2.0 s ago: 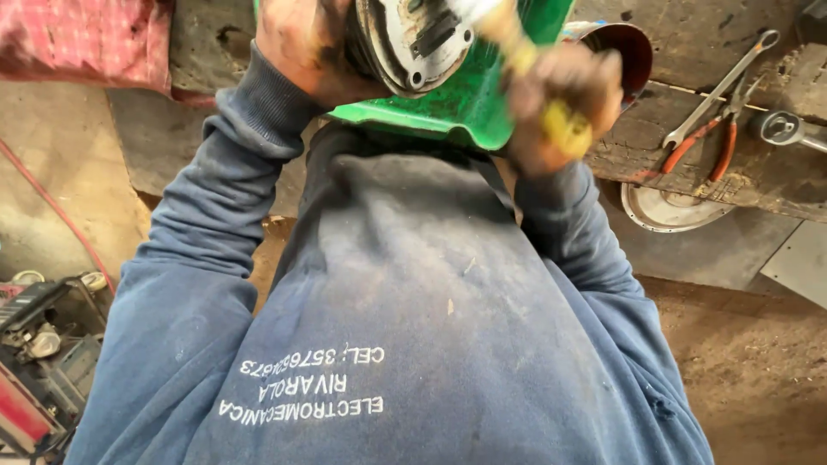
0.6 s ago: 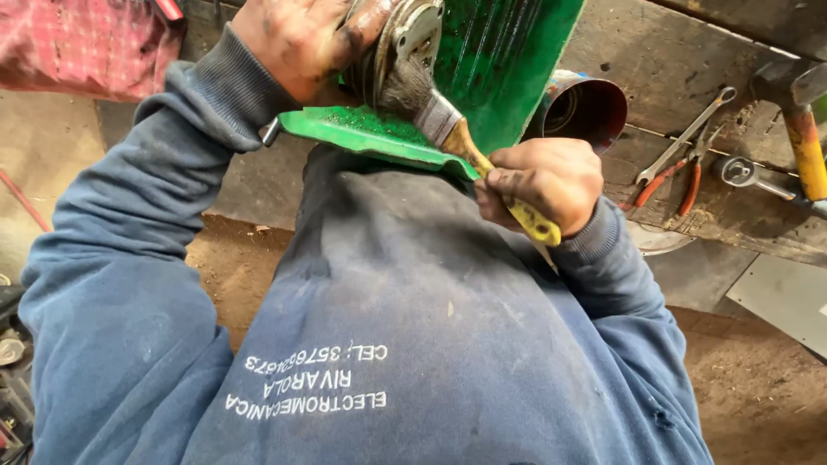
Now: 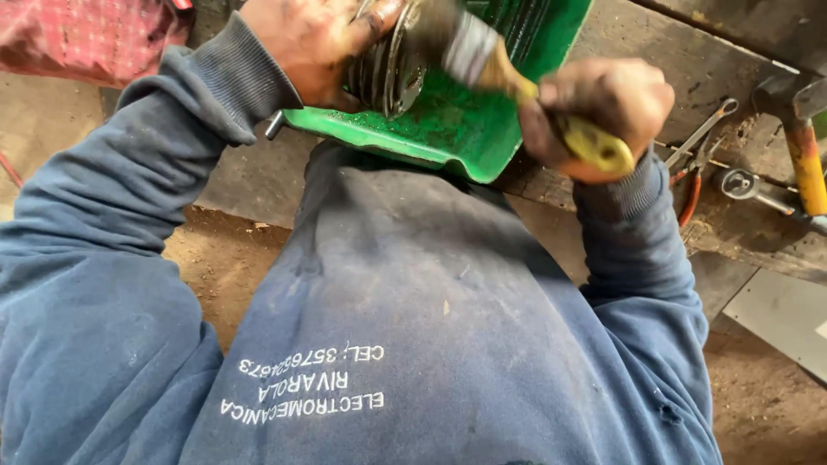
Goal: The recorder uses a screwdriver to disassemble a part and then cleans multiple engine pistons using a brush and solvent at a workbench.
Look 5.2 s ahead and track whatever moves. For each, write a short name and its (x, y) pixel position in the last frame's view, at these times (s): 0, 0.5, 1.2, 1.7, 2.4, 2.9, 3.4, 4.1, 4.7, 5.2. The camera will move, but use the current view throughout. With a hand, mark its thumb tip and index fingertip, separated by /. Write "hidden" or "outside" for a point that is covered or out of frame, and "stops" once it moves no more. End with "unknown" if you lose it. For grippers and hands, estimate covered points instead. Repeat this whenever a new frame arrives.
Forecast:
yellow-handled paintbrush: (507, 80) (510, 72) (529, 67) (544, 64) (516, 121) (533, 117) (526, 112) (503, 138) (575, 165) (548, 153)
finned compressor cylinder with valve plate: (381, 58) (383, 72) (382, 75) (385, 85) (378, 83) (381, 83) (375, 75) (380, 39) (381, 77) (381, 42)
left hand: (368, 99)/(398, 0) (372, 114)/(403, 15) (375, 118)/(397, 12) (364, 68)/(393, 28) (369, 132)/(389, 10) (362, 137)/(393, 12) (361, 135)/(382, 13) (392, 90)/outside (366, 96)/(361, 8) (361, 53)/(382, 5)
right hand: (516, 89)/(544, 89) (533, 66)/(568, 65) (555, 53)/(587, 58) (577, 34)/(595, 56) (559, 99)/(572, 96) (559, 107)/(583, 93) (569, 90)/(601, 82) (551, 135)/(564, 146) (596, 181)/(635, 179) (565, 165)/(588, 164)

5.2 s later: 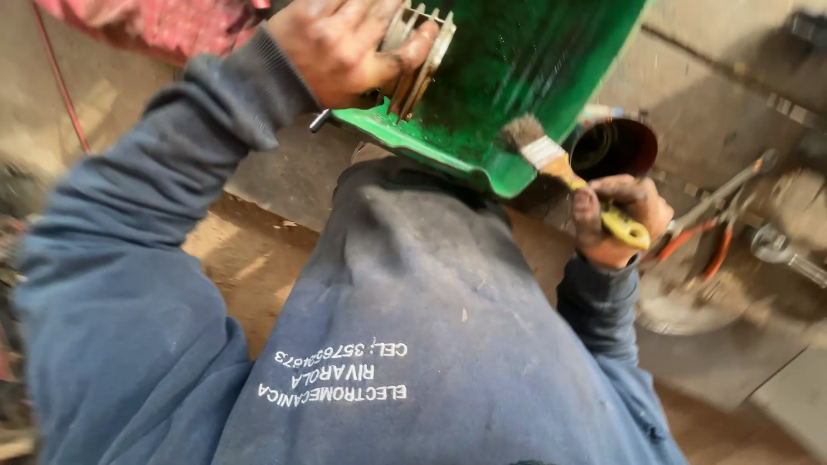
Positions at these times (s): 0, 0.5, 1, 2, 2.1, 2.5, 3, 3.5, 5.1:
yellow-handled paintbrush: (566, 176) (540, 104) (543, 107) (451, 99) (445, 106) (448, 94) (461, 40) (492, 44) (347, 43)
finned compressor cylinder with valve plate: (411, 54) outside outside outside outside outside outside stops
right hand: (581, 189)/(607, 191) (560, 116)/(575, 127) (535, 138)/(545, 140) (447, 112)/(464, 119) (443, 118)/(457, 124) (443, 104)/(456, 113) (449, 58)/(467, 61) (471, 51)/(492, 53) (332, 90)/(348, 64)

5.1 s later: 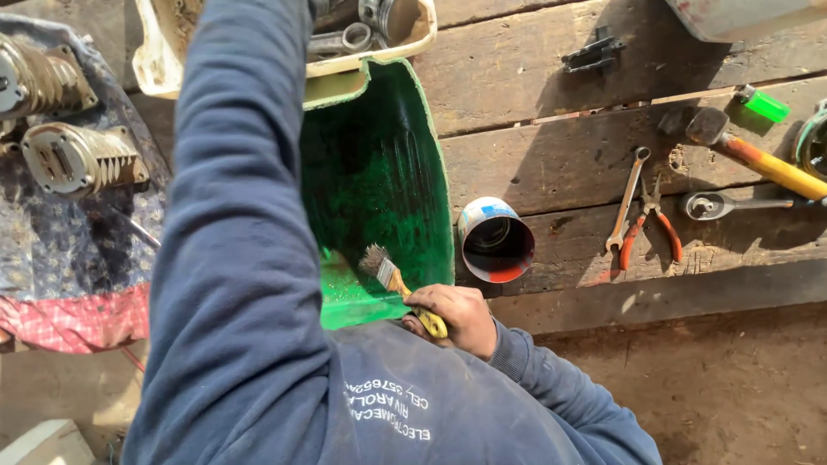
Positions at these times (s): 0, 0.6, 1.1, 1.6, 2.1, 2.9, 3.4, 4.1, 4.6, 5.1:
yellow-handled paintbrush: (401, 287) (606, 232) (504, 208) (523, 208) (374, 217) (395, 224) (378, 224) (380, 239) (381, 244) (376, 235)
metal piston: hidden (336, 206) (337, 225) (316, 231) (298, 226) (302, 227) (304, 229) (297, 226) (300, 226) (303, 221)
right hand: (406, 322)/(410, 300) (660, 236)/(655, 230) (501, 213)/(506, 205) (552, 214)/(556, 205) (398, 228)/(413, 223) (416, 231)/(427, 224) (404, 227)/(415, 222) (406, 237)/(423, 230) (408, 243)/(424, 234) (404, 241)/(419, 230)

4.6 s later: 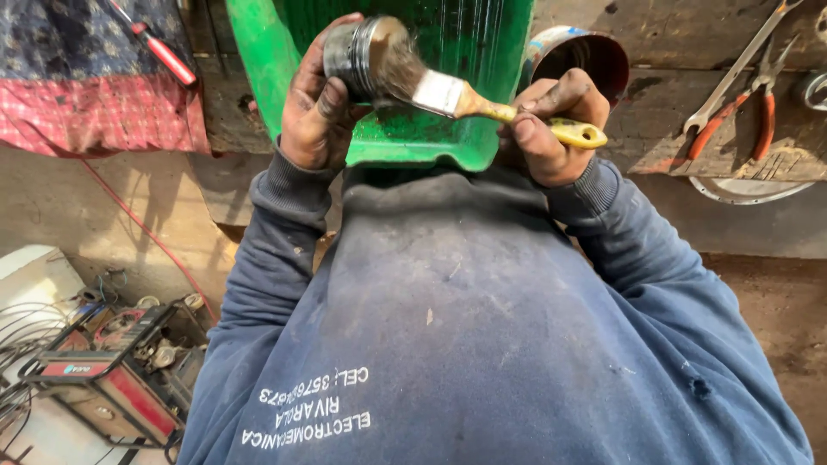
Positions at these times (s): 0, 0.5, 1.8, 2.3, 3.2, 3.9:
yellow-handled paintbrush: (481, 106) (479, 92) (557, 75) (583, 111) (457, 71) (484, 74)
metal piston: (364, 59) (369, 50) (355, 71) (348, 59) (356, 71) (361, 81)
left hand: (338, 87)/(353, 25) (330, 74)/(355, 22) (309, 64)/(343, 39) (358, 102)/(316, 31) (310, 51)/(362, 55) (317, 56)/(355, 83)
right hand: (528, 115)/(548, 100) (525, 112)/(545, 93) (612, 70)/(632, 70) (570, 112)/(595, 112) (500, 68)/(520, 64) (519, 67)/(542, 63)

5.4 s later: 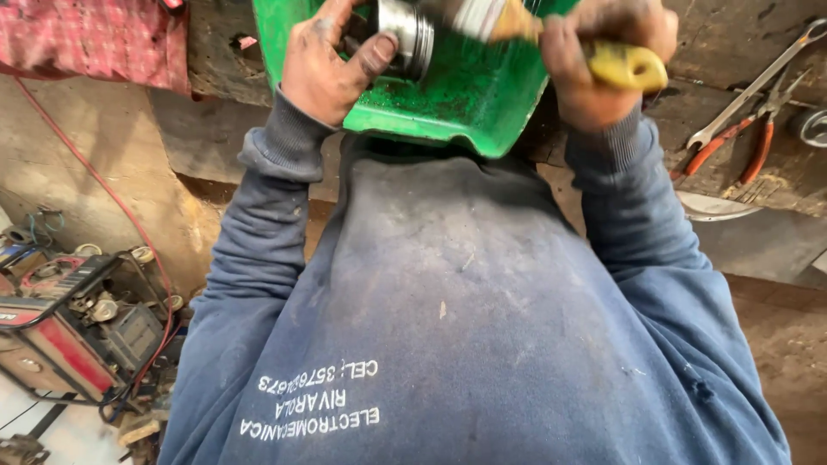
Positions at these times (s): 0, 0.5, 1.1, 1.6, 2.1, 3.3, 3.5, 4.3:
yellow-handled paintbrush: (527, 26) (523, 50) (533, 26) (707, 100) (606, 99) outside outside (492, 40)
metal piston: (401, 39) (405, 51) (415, 59) (393, 23) (387, 6) (425, 54) (430, 56) (420, 19)
left hand: (396, 43)/outside (400, 54)/(386, 8) (410, 96)/(396, 16) (369, 53)/outside (376, 50)/outside (409, 96)/(399, 17) (408, 103)/(405, 25) (401, 70)/outside
right hand: (547, 36)/(582, 36) (558, 26)/(590, 33) (581, 17)/(603, 30) (777, 94)/(801, 99) (591, 91)/(615, 93) outside outside (533, 53)/(528, 51)

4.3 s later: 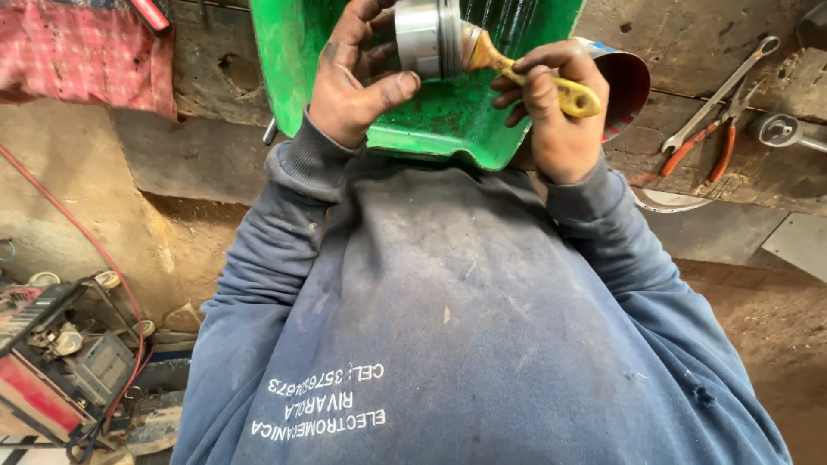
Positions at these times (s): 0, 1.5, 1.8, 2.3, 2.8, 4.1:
yellow-handled paintbrush: (498, 59) (506, 78) (511, 61) (518, 65) (541, 50) (498, 30)
metal piston: (429, 37) outside outside (422, 2) (420, 34) (393, 20)
left hand: (410, 87)/(394, 7) (384, 31)/outside (386, 30)/outside (413, 58)/outside (409, 68)/outside (369, 57)/(363, 20)
right hand: (539, 73)/(529, 70) (534, 101)/(558, 87) (555, 81)/(573, 69) (555, 93)/(569, 80) (587, 49)/(612, 44) (541, 37)/(540, 39)

